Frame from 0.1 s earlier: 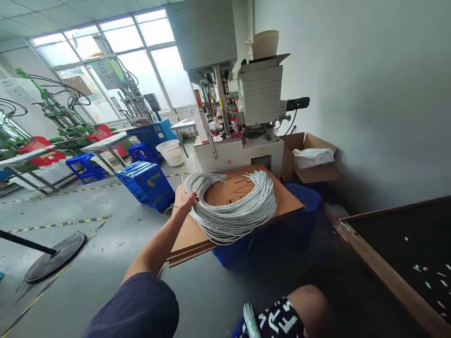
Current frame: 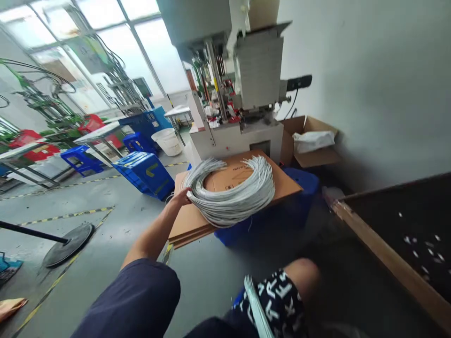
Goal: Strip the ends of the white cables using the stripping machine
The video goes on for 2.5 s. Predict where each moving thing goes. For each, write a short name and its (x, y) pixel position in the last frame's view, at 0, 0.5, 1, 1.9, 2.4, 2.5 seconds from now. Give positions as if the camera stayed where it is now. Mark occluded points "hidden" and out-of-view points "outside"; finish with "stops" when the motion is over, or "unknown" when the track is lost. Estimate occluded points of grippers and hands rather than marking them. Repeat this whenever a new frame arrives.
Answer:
small bundle of white cables: (259, 315) outside outside outside hidden hidden

